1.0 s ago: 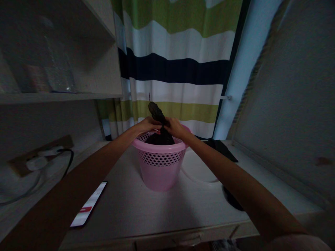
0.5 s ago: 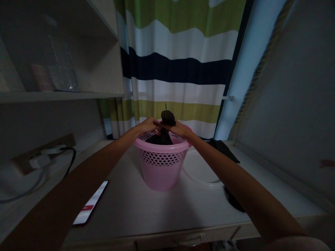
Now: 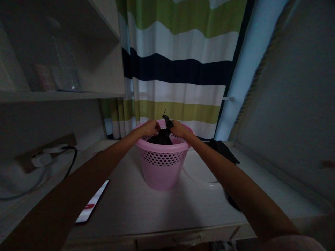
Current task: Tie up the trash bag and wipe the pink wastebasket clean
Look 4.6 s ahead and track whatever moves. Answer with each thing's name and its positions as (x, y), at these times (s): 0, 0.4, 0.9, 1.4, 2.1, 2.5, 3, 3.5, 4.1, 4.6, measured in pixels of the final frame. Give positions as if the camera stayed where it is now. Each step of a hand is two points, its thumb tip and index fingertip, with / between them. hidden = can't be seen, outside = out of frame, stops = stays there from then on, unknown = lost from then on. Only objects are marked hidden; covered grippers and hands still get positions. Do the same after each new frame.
left hand: (156, 131)/(159, 134) (156, 131)/(158, 134) (163, 131)/(166, 131) (163, 134)/(165, 133) (164, 135)/(166, 134) (164, 137)/(165, 135) (166, 137)/(166, 136) (164, 136)/(165, 136) (164, 129)/(166, 128) (164, 129)/(166, 126)
right hand: (169, 127)/(166, 130) (170, 127)/(167, 129) (168, 125)/(168, 126) (167, 125)/(166, 126) (170, 124)/(168, 125) (170, 124)/(169, 125) (168, 119)/(170, 122) unknown

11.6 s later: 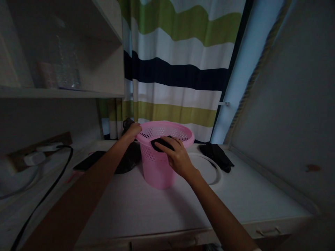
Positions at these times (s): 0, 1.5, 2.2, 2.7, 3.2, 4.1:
small black wiping cloth: (161, 144) (147, 141) (180, 141) (141, 137) (160, 145) (147, 141)
left hand: (145, 125)/(146, 126) (144, 124)/(144, 124) (142, 131)/(146, 127) (143, 123)/(144, 124) (144, 127)/(145, 127) (142, 127)/(141, 128)
right hand: (168, 150)/(157, 143) (149, 145)/(145, 138) (185, 147)/(179, 140) (142, 141)/(139, 138) (167, 149)/(159, 144) (147, 146)/(141, 141)

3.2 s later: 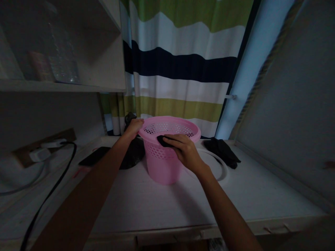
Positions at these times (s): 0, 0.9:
small black wiping cloth: (164, 141) (149, 137)
right hand: (171, 145)/(162, 139) (150, 142)/(144, 136)

